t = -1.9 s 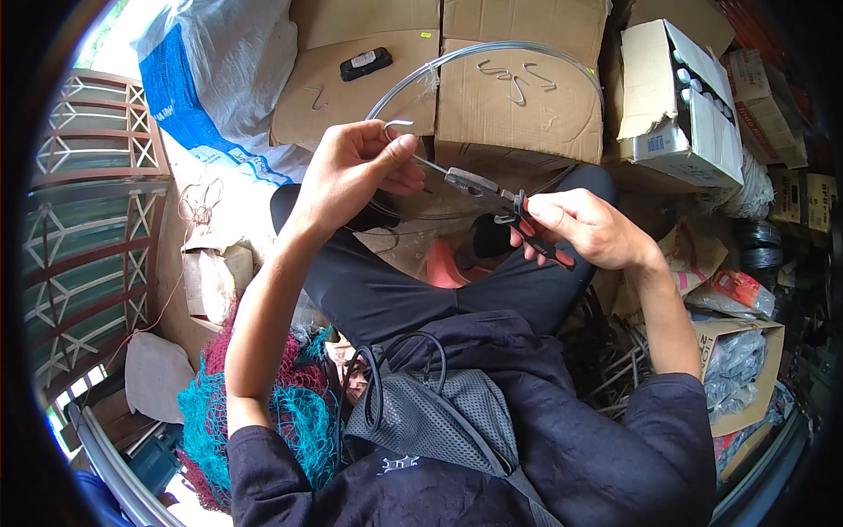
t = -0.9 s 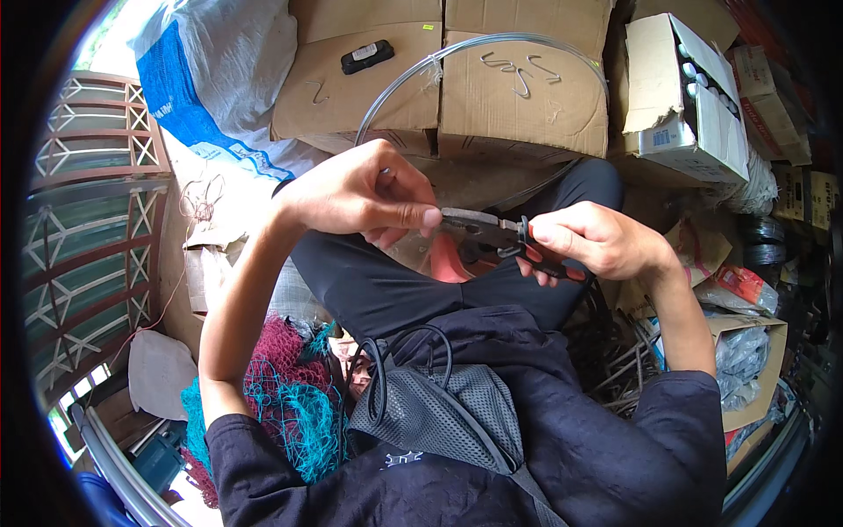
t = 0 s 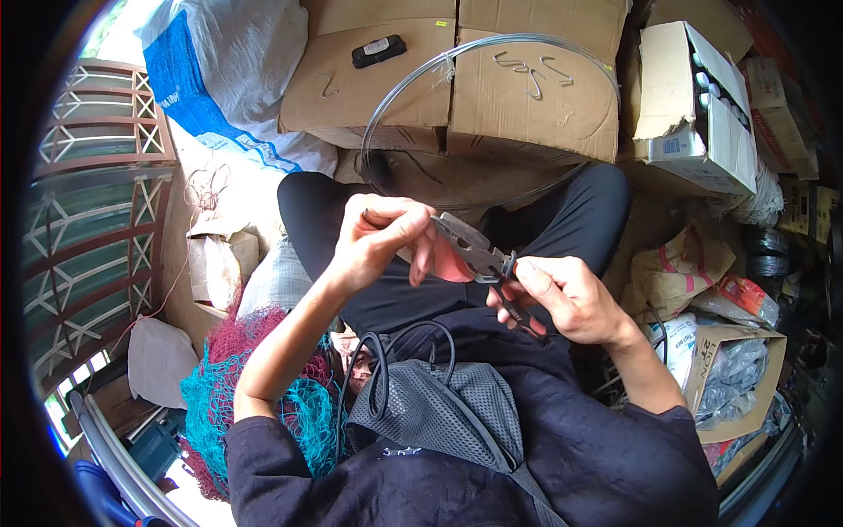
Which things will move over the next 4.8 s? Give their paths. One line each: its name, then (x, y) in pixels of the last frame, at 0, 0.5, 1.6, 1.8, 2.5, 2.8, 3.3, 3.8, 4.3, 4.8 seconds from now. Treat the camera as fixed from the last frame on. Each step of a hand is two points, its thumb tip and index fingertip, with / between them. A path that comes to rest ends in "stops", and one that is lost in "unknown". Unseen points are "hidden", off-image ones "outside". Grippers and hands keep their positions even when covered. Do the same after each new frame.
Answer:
red and black pliers: (490, 263) (492, 236) (498, 236) (507, 231) (496, 237) (483, 240) (472, 240) (464, 234) (454, 242) (463, 136)
S-shaped wire hook: (402, 216) (447, 176) (453, 181) (451, 187) (440, 194) (433, 202) (428, 202) (423, 198) (412, 207) (358, 200)
left hand: (421, 214)/(437, 231) (434, 163)/(461, 179) (447, 173)/(441, 215) (430, 168)/(463, 185) (397, 150)/(477, 178) (375, 162)/(464, 188) (377, 163)/(451, 180) (377, 163)/(442, 176) (371, 178)/(424, 188) (318, 177)/(362, 179)
right hand: (519, 268)/(501, 302) (528, 243)/(488, 269) (525, 242)/(499, 271) (536, 232)/(511, 264) (525, 245)/(501, 270) (514, 244)/(489, 273) (513, 246)/(465, 261) (503, 241)/(458, 246) (487, 239)/(447, 254) (468, 131)/(450, 149)

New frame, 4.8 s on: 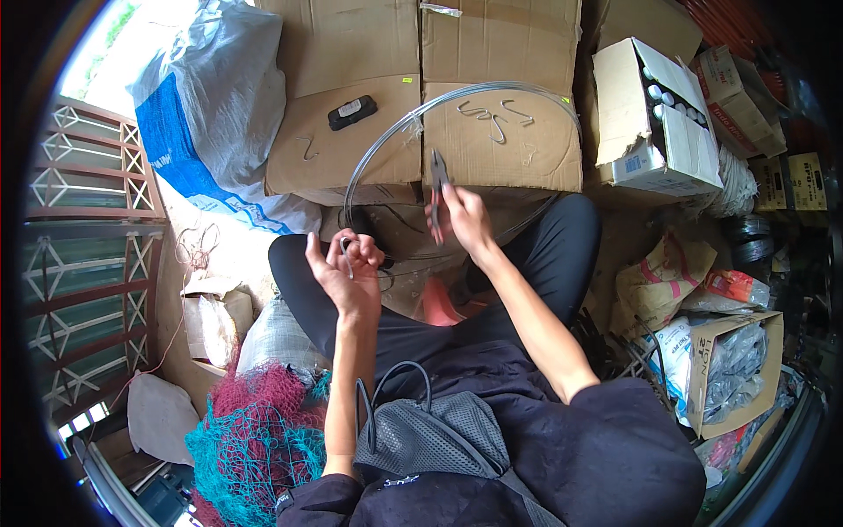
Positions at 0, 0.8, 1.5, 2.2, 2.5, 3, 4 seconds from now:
red and black pliers: (439, 188) (417, 149) stops
S-shaped wire hook: (348, 257) (412, 236) (430, 241) (425, 255) (438, 250) (523, 168) (528, 134)
left hand: (309, 237)/(350, 237) (371, 210)/(422, 236) (404, 231)/(418, 258) (401, 217)/(414, 260) (411, 225)/(438, 262) (415, 211)/(399, 166) unknown
right hand: (443, 183)/(428, 202) (436, 219)/(426, 218) (440, 226)/(443, 249) (439, 254)/(444, 261) (455, 232)/(454, 257) (533, 175)/(523, 179) (535, 152)/(537, 143)

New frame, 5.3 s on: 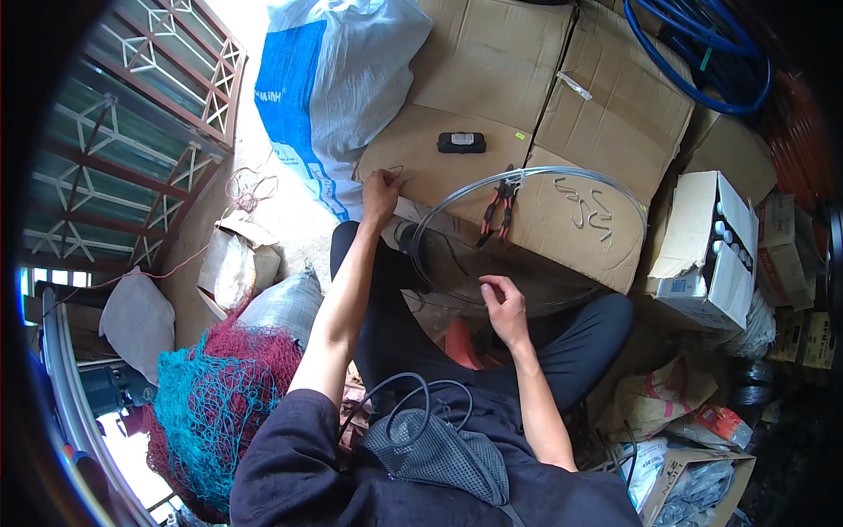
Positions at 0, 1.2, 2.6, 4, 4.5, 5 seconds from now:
red and black pliers: (502, 204) (502, 204) (500, 247) (514, 292) (508, 293) (504, 292)
S-shaped wire hook: (396, 174) (470, 311) (400, 160) stops
coil of silver wire: (523, 173) (523, 173) (523, 173) (536, 167) (595, 173) (545, 165)
left hand: (399, 180)/(392, 178) (469, 309)/(471, 314) (396, 270)/(389, 259) (622, 141)/(625, 137) (600, 205)/(605, 208) (602, 231)/(586, 238)
right hand: (488, 285)/(485, 280) (450, 329)/(473, 277) (500, 264)/(494, 259) (502, 319)/(503, 295) (505, 325)/(501, 294) (495, 309)/(497, 295)

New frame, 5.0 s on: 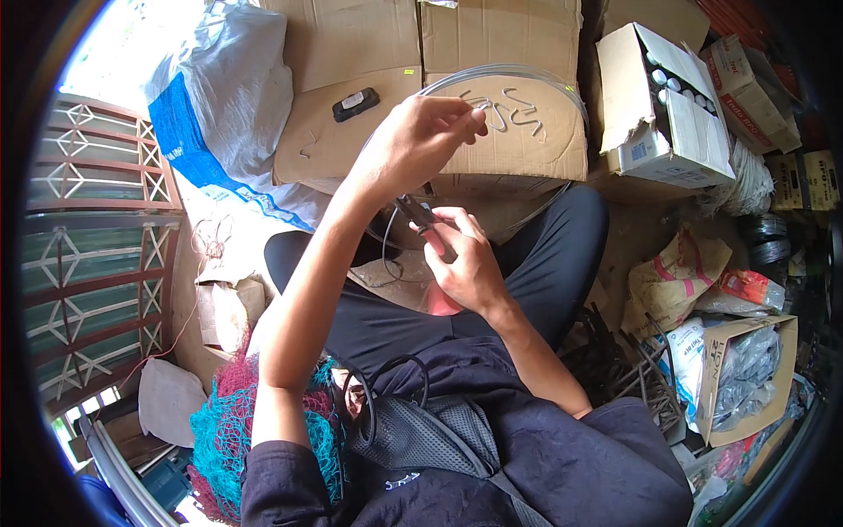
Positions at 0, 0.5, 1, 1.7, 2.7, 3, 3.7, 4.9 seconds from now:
red and black pliers: (427, 224) (422, 224) (416, 206) (444, 196) (393, 231) (395, 230) (405, 211) (476, 174)
S-shaped wire hook: (528, 123) (528, 123) (528, 123) (528, 123) (526, 122) (523, 130) (510, 131) (510, 131)
coil of silver wire: (435, 86) (427, 90) (422, 93) (424, 92) (422, 94) (424, 93) (418, 97) (427, 99)
left hand: (484, 115)/(479, 133) (460, 140)/(451, 109) (394, 201)/(398, 185) (372, 195)/(384, 186) (392, 198)/(402, 195) (395, 195)/(405, 191) (412, 175)/(416, 171) (440, 220)/(447, 219)
right hand: (428, 245)/(426, 230) (416, 233)/(422, 229) (418, 230)/(427, 220) (442, 216)/(448, 215) (532, 126)/(537, 119) (533, 122)/(534, 117) (452, 181)/(455, 159) (450, 191)/(453, 186)

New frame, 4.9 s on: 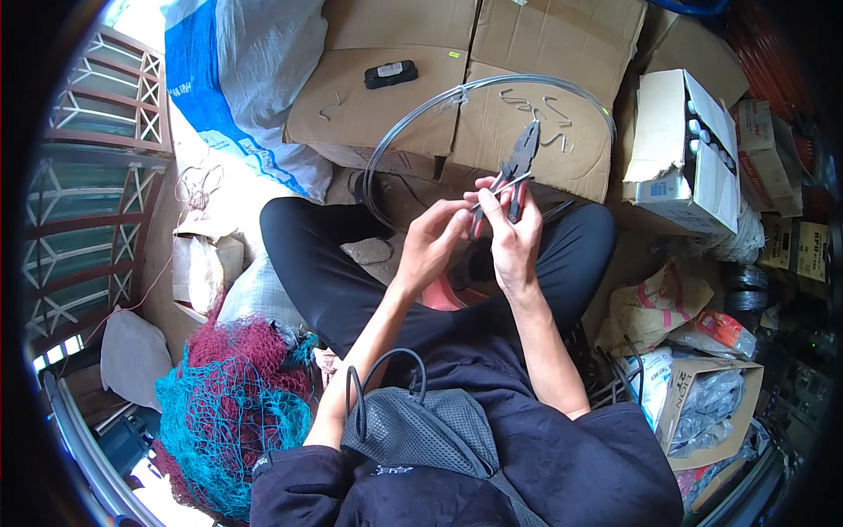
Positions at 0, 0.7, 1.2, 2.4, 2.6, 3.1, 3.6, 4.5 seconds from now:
red and black pliers: (511, 178) (498, 212) (505, 193) (499, 199) (499, 196) (483, 202) (480, 197) (439, 183)
left hand: (466, 217)/(470, 216) (429, 192)/(439, 194) (452, 189)/(456, 194) (463, 202)/(467, 203) (464, 201)/(466, 201) (467, 197)/(467, 195) (458, 192)/(461, 190) (424, 184)/(425, 177)
right hand: (487, 191)/(490, 185) (494, 255)/(485, 223) (513, 224)/(503, 201) (522, 238)/(511, 202) (519, 240)/(510, 201) (511, 246)/(495, 211) (502, 236)/(493, 198) (449, 208)/(446, 204)

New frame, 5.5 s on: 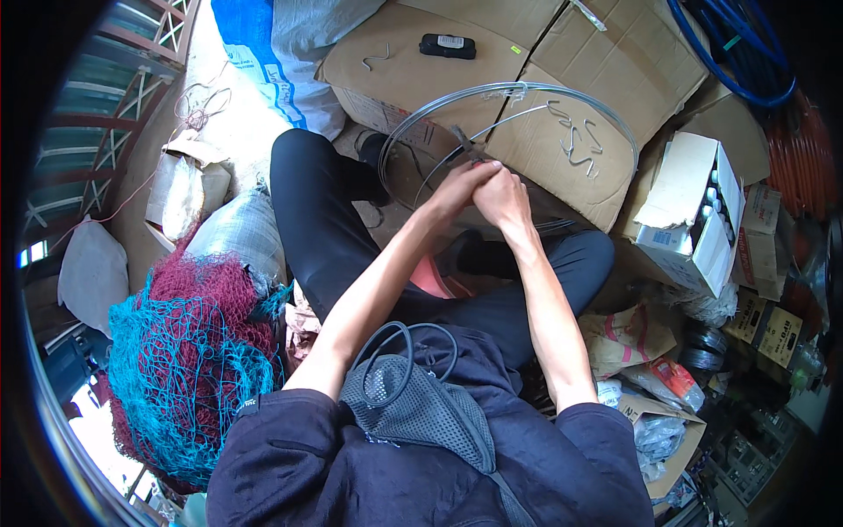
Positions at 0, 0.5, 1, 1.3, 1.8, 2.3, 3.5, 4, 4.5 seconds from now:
red and black pliers: (474, 157) (464, 163) (457, 168) (458, 168) (453, 164) (454, 166) (447, 165) (470, 158) (469, 156)
left hand: (496, 165)/(502, 172) (483, 165)/(492, 170) (472, 161)/(478, 180) (480, 169)/(484, 175) (469, 183)/(476, 159) (478, 171)/(479, 165) (474, 158)/(480, 181) (489, 155)/(498, 166) (493, 151)/(497, 161)
right hand: (478, 177)/(485, 174) (483, 187)/(491, 169) (496, 112)/(484, 120) (498, 115)/(483, 123) (498, 109)/(484, 119) (498, 110)/(484, 120) (485, 155)/(491, 134) (481, 192)/(491, 177) (490, 178)/(493, 173)

